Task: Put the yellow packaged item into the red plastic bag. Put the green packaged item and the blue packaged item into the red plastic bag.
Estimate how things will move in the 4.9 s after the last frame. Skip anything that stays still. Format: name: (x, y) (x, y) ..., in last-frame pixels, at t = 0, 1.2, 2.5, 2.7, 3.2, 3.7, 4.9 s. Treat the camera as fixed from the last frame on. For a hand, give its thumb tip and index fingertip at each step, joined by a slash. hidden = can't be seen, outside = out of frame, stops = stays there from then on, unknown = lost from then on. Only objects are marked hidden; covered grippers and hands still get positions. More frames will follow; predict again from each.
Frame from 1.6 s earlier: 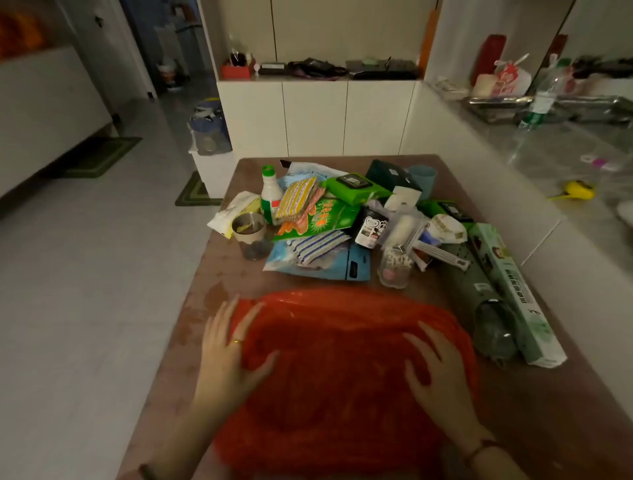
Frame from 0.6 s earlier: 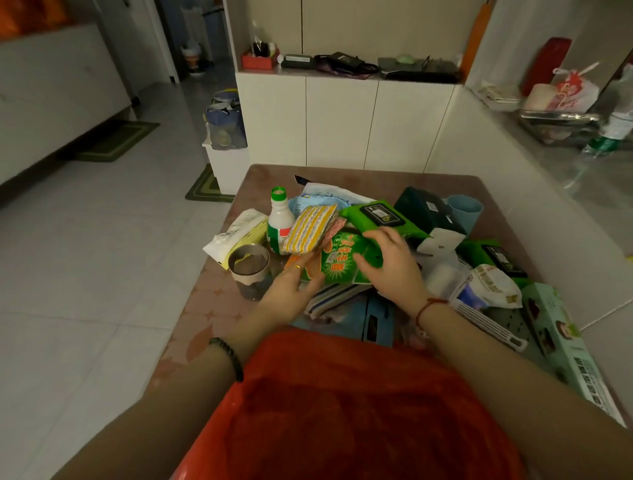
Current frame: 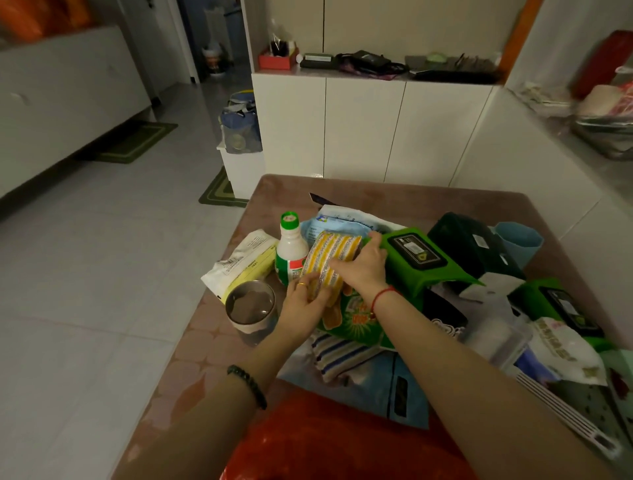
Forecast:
red plastic bag: (346, 445) outside outside stops
yellow striped sponge pack: (329, 257) outside outside stops
green disposable glove packet: (356, 315) (356, 315) (376, 308) (330, 304) (249, 314) (269, 322) (233, 320)
blue striped sponge: (344, 355) (344, 355) (344, 355) (344, 355) (372, 383) (346, 342) (224, 353)
left hand: (330, 282)/(320, 270) (276, 459)/(258, 416) (365, 396)/(331, 311) (304, 339)/(302, 323) (235, 345)/(246, 327) (255, 359)/(278, 345) (204, 367)/(233, 342)
right hand: (331, 259)/(368, 231) outside (389, 341)/(375, 317) (407, 306)/(375, 319) (380, 398)/(383, 355) (353, 329)/(351, 310) (359, 328)/(339, 339)

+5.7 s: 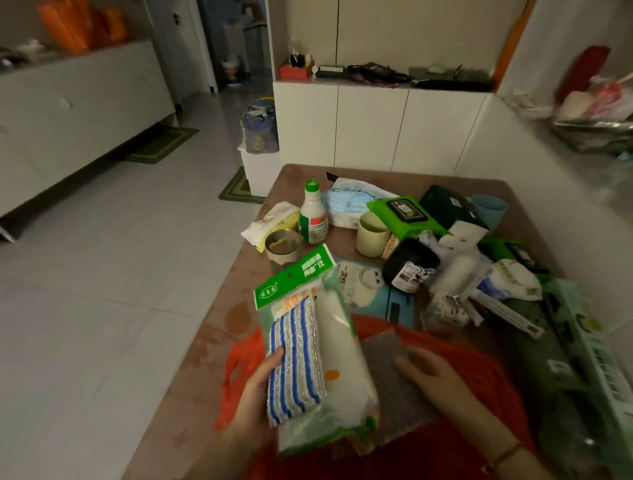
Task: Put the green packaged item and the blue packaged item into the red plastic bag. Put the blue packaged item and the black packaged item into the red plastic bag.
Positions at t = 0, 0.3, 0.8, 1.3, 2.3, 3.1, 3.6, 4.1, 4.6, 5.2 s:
red plastic bag: (381, 406) (381, 406) (385, 395) (374, 391) (341, 346) (361, 396) (366, 387) (356, 345) (346, 356) (348, 362)
green disposable glove packet: (321, 351) (348, 370) (368, 409) (389, 385) stops
blue striped sponge: (295, 358) (344, 385) (373, 401) (421, 379) stops
blue disposable glove packet: (368, 292) (368, 292) (368, 292) (368, 292) (332, 267) (350, 410) (303, 395) (314, 387) stops
black roll with panda label: (410, 266) (410, 266) (410, 266) (410, 266) (410, 266) (410, 266) (410, 266) (395, 269) (379, 249) (298, 323)
left hand: (300, 366)/(319, 356) (345, 377)/(339, 368) (381, 374)/(364, 334) (375, 318)/(382, 320) (333, 305)/(326, 302) (277, 302)/(269, 294) (289, 302)/(284, 296) (296, 279)/(288, 282) (289, 274)/(286, 281) (285, 271)/(282, 279)
right hand: (382, 349)/(386, 354) (426, 384)/(431, 351) (494, 307)/(482, 300) (433, 333)/(428, 320) (350, 273)/(356, 268) (342, 385)/(339, 373) (296, 362)/(303, 344) (384, 274)/(401, 248) (378, 260)/(406, 220) (305, 307)/(309, 315)

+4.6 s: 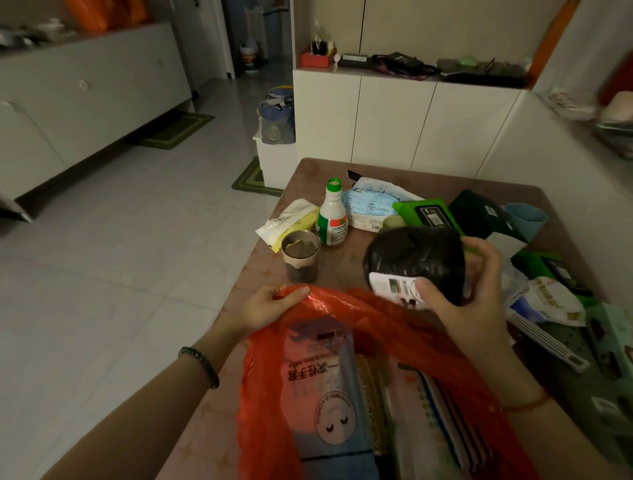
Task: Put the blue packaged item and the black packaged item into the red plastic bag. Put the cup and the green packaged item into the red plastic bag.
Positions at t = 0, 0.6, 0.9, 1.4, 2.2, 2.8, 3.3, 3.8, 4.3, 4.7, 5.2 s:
red plastic bag: (376, 391) (383, 419) (355, 369) (323, 318) (414, 402) (422, 377) (427, 343) (411, 239) stops
black roll with panda label: (415, 267) (315, 335) (325, 327) stops
glass cup with beige band: (301, 256) (301, 256) (301, 256) (311, 241) (381, 311) (392, 313) (392, 313) (392, 313) (392, 313) (392, 313) hidden
cream mug with gold handle: (393, 224) (393, 224) (393, 224) (393, 224) (393, 224) (393, 224) (393, 224) (393, 236) (386, 248) (375, 214) (398, 308)
green wipes pack with black lid: (430, 216) (430, 216) (430, 216) (430, 216) (430, 216) (430, 216) (430, 216) (430, 216) (430, 216) (409, 257) (456, 198)
left hand: (309, 284)/(305, 289) (305, 282)/(301, 288) (303, 275)/(302, 286) (302, 276)/(302, 288) (323, 271)/(323, 290) (325, 268)/(328, 285) (331, 251)/(318, 258) (369, 242)/(365, 243) (395, 271)/(383, 237) (377, 234)/(355, 197) (392, 361)/(398, 288)
right hand: (414, 280)/(450, 236) (325, 320)/(327, 327) (313, 254)/(317, 235) (302, 252)/(309, 253) (397, 298)/(390, 328) (416, 304)/(430, 263) (407, 241)/(400, 240) (392, 247)/(393, 245) (385, 260)/(379, 266) (396, 266)/(419, 254) (439, 201)/(466, 177)

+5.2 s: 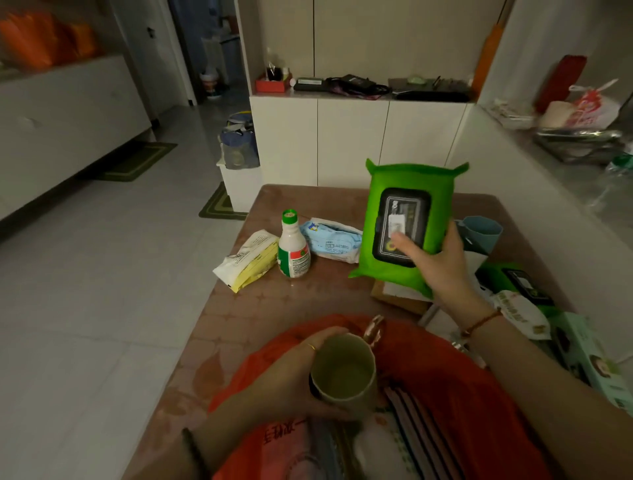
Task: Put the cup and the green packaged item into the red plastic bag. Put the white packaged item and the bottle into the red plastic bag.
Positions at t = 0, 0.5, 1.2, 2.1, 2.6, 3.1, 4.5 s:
red plastic bag: (381, 406) (367, 437) (370, 421) (366, 424) (366, 424) (368, 450) (320, 358)
green wipes pack with black lid: (407, 228) (407, 435) (415, 433) stops
white lint roller with clear case: (460, 308) (460, 308) hidden hidden (463, 300) (338, 403) hidden
left hand: (356, 418)/(357, 332) (288, 323)/(281, 330) (275, 276)/(280, 287) (269, 325)/(275, 328) (268, 334)/(266, 320) (239, 427)/(239, 397) (283, 246)/(265, 227)
right hand: (388, 234)/(413, 206) (416, 463)/(393, 399) (462, 324)/(455, 331) (448, 323)/(437, 302) (487, 353)/(495, 329) (416, 460)/(390, 420) (279, 235)/(280, 205)

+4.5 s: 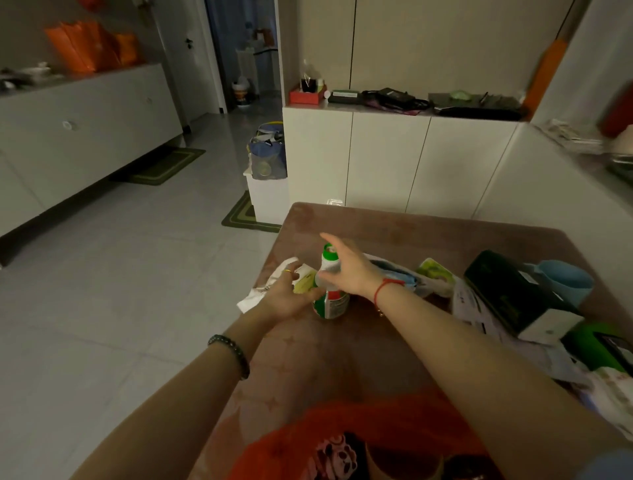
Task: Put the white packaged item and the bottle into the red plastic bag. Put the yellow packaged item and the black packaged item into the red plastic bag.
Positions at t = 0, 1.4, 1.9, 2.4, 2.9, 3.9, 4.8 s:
red plastic bag: (366, 440) (403, 478) (396, 471) (394, 463) (394, 463) (394, 463) outside
white bottle with green cap: (331, 285) (500, 453) (505, 455) outside stops
yellow and white soft pack: (272, 285) (272, 285) (272, 285) (272, 285) (287, 293) (455, 374) outside
light blue baby wipes pack: (398, 281) (398, 281) (398, 281) (365, 310) stops
left hand: (323, 288)/(301, 261) (425, 412)/(413, 407) (425, 425)/(429, 448) (325, 323)/(318, 312) (300, 305)/(268, 277) outside/(379, 348) (363, 421)/(341, 442)
right hand: (320, 274)/(322, 236) outside outside (374, 317)/(377, 296) (289, 289)/(298, 296) (462, 414)/(482, 321) (427, 461)/(411, 447)

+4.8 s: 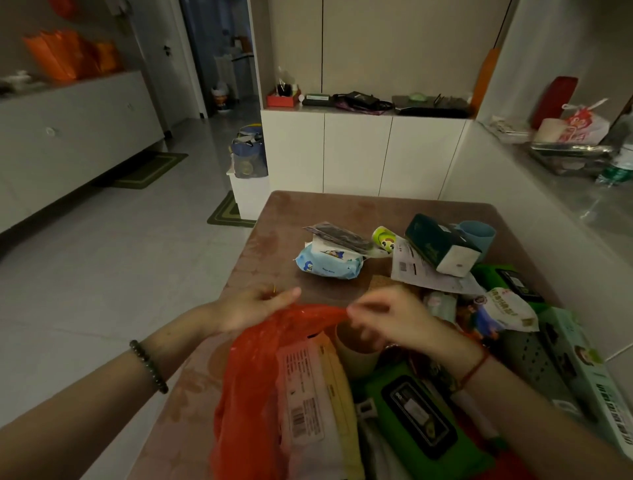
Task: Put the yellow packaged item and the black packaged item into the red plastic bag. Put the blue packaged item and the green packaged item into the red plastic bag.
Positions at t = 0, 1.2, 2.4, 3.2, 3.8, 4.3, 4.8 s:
red plastic bag: (356, 401) (351, 336) (364, 416) (368, 402) (390, 399) (367, 398) (367, 398)
black eye mask packet with white pouch: (341, 239) (313, 240) (457, 379) (406, 396) stops
light blue baby wipes pack: (329, 260) (329, 260) (329, 260) (329, 260) (329, 260) (324, 255) (320, 245)
left hand: (307, 287)/(298, 314) (334, 230)/(340, 237) (352, 308)/(343, 310) (342, 297)/(344, 301) (329, 258)/(333, 281) (317, 252)/(315, 261) (322, 231)/(325, 245)
right hand: (346, 310)/(340, 310) (345, 245)/(337, 238) (474, 382)/(463, 352) (470, 355)/(474, 326) (488, 296)/(472, 284) (333, 278)/(337, 237) (324, 262)/(335, 223)

